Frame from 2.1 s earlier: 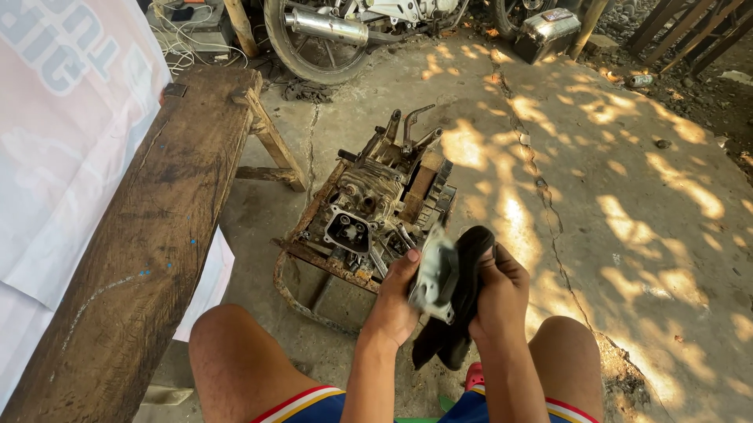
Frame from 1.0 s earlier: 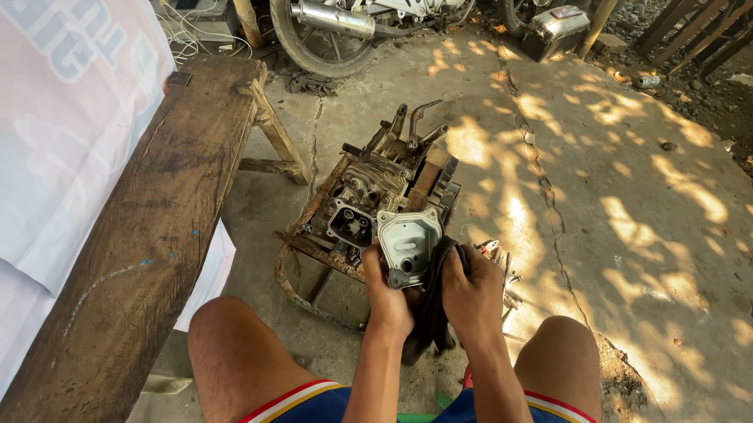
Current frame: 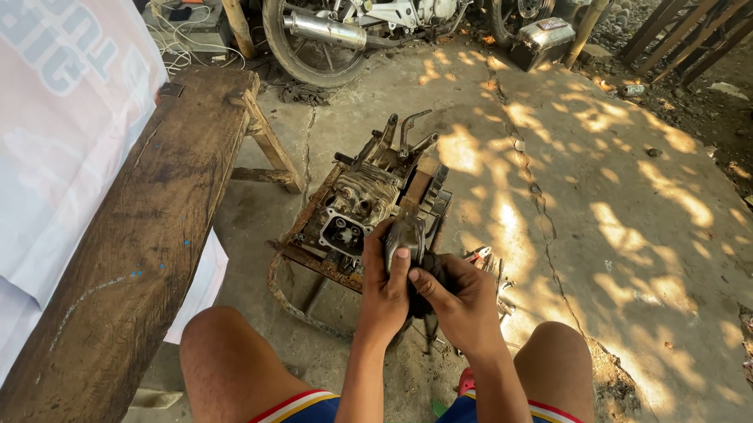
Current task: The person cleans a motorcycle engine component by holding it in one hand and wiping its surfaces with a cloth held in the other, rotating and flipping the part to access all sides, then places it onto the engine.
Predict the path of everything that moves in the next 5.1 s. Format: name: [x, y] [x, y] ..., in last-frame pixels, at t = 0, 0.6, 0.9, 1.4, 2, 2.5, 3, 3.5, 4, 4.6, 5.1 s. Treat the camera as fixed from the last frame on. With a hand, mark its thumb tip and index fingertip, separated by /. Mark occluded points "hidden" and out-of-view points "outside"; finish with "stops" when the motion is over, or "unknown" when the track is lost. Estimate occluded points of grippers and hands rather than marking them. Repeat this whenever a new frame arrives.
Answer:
silver metal valve cover: [405, 239] [410, 254] [407, 246] [394, 248] [376, 244] [368, 258] [357, 261] [363, 260] [371, 268] [378, 267] [385, 268]
black cloth: [426, 286] [423, 311] [456, 266] [447, 280] [407, 298] [406, 290] [397, 293] [401, 293] [418, 309] [420, 312] [428, 307]
left hand: [403, 251]/[393, 221] [389, 250]/[407, 221] [364, 241]/[395, 214] [375, 252]/[385, 216] [369, 253]/[355, 213] [334, 248]/[344, 229] [330, 269]/[323, 234] [326, 262]/[337, 227] [325, 255]/[353, 219] [333, 253]/[368, 221] [337, 250]/[373, 221]
right hand: [414, 276]/[415, 281] [440, 257]/[431, 266] [448, 249]/[445, 246] [484, 245]/[447, 239] [416, 262]/[405, 241] [375, 286]/[392, 251] [378, 282]/[383, 307] [371, 295]/[383, 283] [428, 265]/[412, 266] [422, 255]/[413, 281] [428, 250]/[440, 279]

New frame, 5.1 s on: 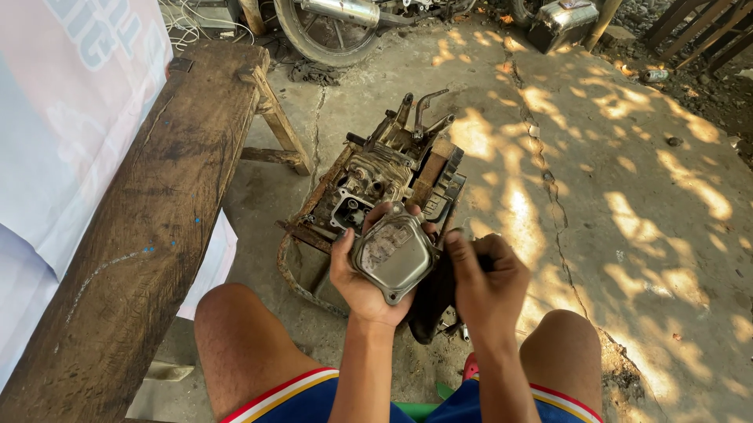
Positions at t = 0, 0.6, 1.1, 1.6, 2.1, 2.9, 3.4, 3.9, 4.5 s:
silver metal valve cover: [394, 254] [409, 265] [430, 273] [434, 273] [439, 280] [431, 281] [433, 281] [425, 266] [433, 267]
black cloth: [438, 294] [434, 260] [448, 259] [451, 299] [466, 279] [456, 279] [455, 272] [445, 268] [446, 260]
left hand: [346, 234]/[384, 206] [384, 229]/[412, 208] [418, 233]/[434, 217] [429, 237]/[446, 222] [437, 245]/[455, 239] [427, 235]/[444, 230] [428, 231]/[447, 228] [415, 226]/[441, 217] [432, 223]/[435, 206]
right hand: [439, 237]/[451, 266] [420, 248]/[418, 234] [447, 247]/[435, 248] [463, 242]/[448, 245] [456, 243]/[459, 245] [440, 251]/[440, 248] [435, 252]/[433, 249] [437, 240]/[425, 239] [456, 234]/[438, 225]

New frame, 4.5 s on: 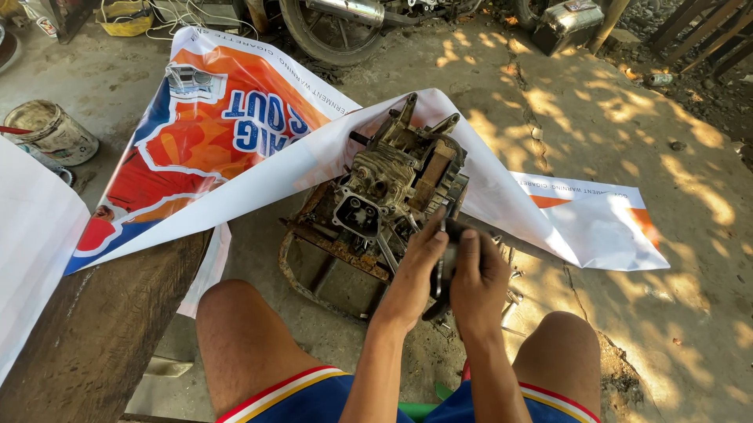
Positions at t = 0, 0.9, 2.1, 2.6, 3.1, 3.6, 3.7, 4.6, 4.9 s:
silver metal valve cover: [438, 268] [432, 231] [420, 195] [416, 199] [415, 203] [410, 206] [410, 208] [419, 203] [416, 205]
black cloth: [451, 261] [438, 262] [418, 243] [417, 240] [416, 246] stops
white banner with orange and blue print: [288, 155] [288, 155] [294, 108] [295, 119] [289, 105] [301, 87] [300, 83] [276, 76] [288, 71]
left hand: [438, 224]/[440, 206] [425, 236]/[418, 218] [355, 79]/[352, 66] [315, 128]/[303, 137] [263, 116]/[262, 112] [287, 113]/[288, 97] [302, 139]/[300, 134] [230, 67]/[225, 64] [269, 86]/[264, 81]
right hand: [461, 234]/[443, 225] [457, 232]/[448, 229] [441, 180]/[433, 180] [436, 188]/[429, 190] [437, 189]/[430, 189] [433, 194]/[425, 198] [433, 195]/[426, 198] [440, 192]/[432, 192] [438, 194]/[432, 193]

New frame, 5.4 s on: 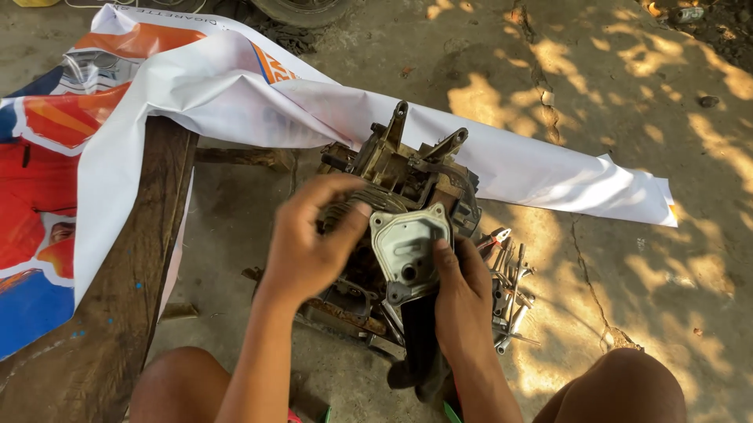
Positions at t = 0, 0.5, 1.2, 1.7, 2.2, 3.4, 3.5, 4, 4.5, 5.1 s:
silver metal valve cover: [411, 251] [390, 200] [397, 100] [419, 87] [417, 87] [409, 86] [417, 73] [463, 343] [383, 309] [382, 296]
black cloth: [421, 347] [478, 250] [432, 165] [434, 173] [434, 160] [419, 172] [422, 163] [498, 312] [428, 295] [421, 286]
white banner with orange and blue print: [224, 92] [224, 92] [224, 92] [279, 67] [263, 82] [235, 91] [235, 91] [235, 91] [222, 91] [221, 88]
left hand: [357, 209]/[361, 187] [359, 188]/[356, 173] [423, 118]/[419, 110] [426, 132]/[426, 103] [431, 124]/[430, 98] [416, 131]/[424, 96] [419, 121]/[429, 84] [470, 408]/[492, 327] [133, 191]/[167, 190] [36, 148]/[52, 126]
right hand: [441, 246]/[426, 242] [495, 224]/[512, 179] [478, 103]/[466, 94] [460, 125]/[462, 111] [431, 125]/[439, 98] [431, 208]/[456, 148] [437, 223]/[481, 152] [449, 364]/[457, 318] [375, 330]/[391, 288] [376, 318]/[395, 301]

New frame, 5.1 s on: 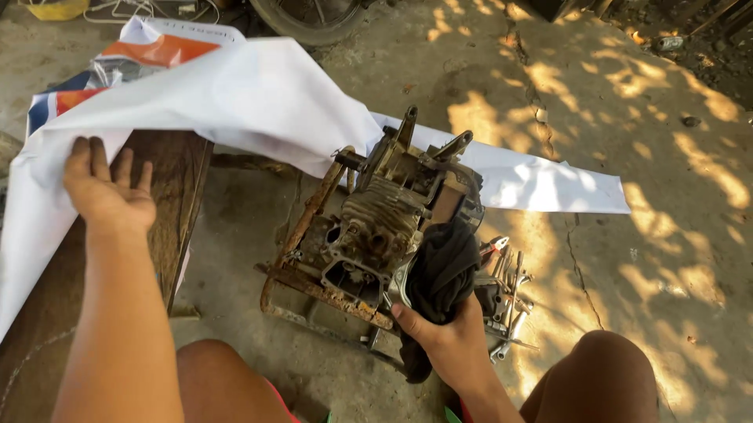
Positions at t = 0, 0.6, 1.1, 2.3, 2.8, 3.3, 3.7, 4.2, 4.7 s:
silver metal valve cover: [401, 288] [413, 290] [440, 347] [419, 348] [416, 337] [396, 366] [403, 348] [430, 381] [434, 381]
black cloth: [439, 277] [459, 301] [464, 328] [448, 405] [444, 409] [441, 369] [432, 376] [457, 359] [460, 368]
white banner with orange and blue print: [241, 100] [224, 125] stops
left hand: [71, 154]/[84, 135] [450, 335]/[441, 256] [446, 346]/[459, 287] [407, 327]/[422, 323] [395, 319]/[406, 318] [380, 331]/[390, 320] [400, 334]/[406, 318] [419, 348]/[427, 340] [428, 349]/[423, 335]
right hand: [396, 309]/[413, 293] [456, 306]/[438, 307] [473, 389]/[464, 317] [433, 398]/[424, 370] [436, 389]/[428, 373] [458, 342]/[456, 354] outside/[398, 381] [438, 360]/[456, 332] [448, 355]/[460, 343]

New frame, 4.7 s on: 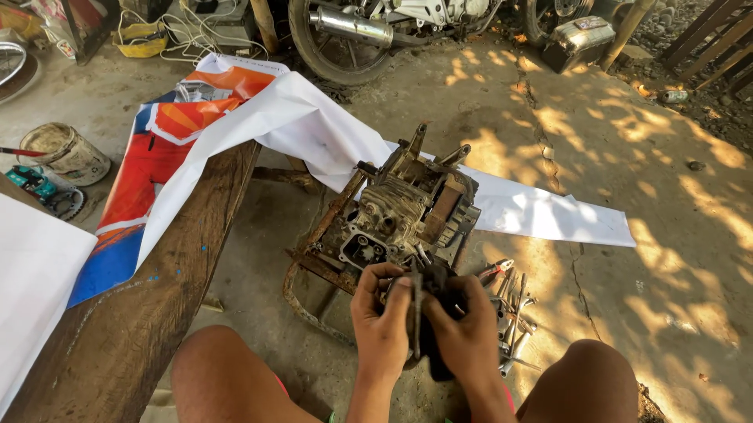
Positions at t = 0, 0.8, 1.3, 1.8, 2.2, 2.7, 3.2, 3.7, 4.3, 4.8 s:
silver metal valve cover: [416, 310] [380, 277] [393, 283] [420, 271] [449, 312] [400, 303] [413, 281] [419, 276] [426, 284] hidden
black cloth: [440, 311] [444, 321] [472, 339] [435, 292] [448, 320] [424, 310] [435, 300] [433, 283] [441, 285] [416, 264]
left hand: [413, 284]/[410, 277] [365, 286]/[361, 256] [364, 295]/[398, 254] [401, 281]/[434, 254] [477, 346]/[460, 266] [377, 281]/[412, 263] [416, 286]/[413, 258] [449, 302]/[422, 259] [449, 301]/[426, 255] [422, 235]/[397, 213]
right hand: [431, 301]/[441, 292] [485, 302]/[473, 281] [499, 312]/[515, 309] [424, 318]/[433, 286] [454, 303]/[442, 282] [429, 317]/[432, 275] [421, 317]/[429, 271] [440, 308]/[441, 274] [448, 292]/[445, 260] [416, 271]/[418, 235]

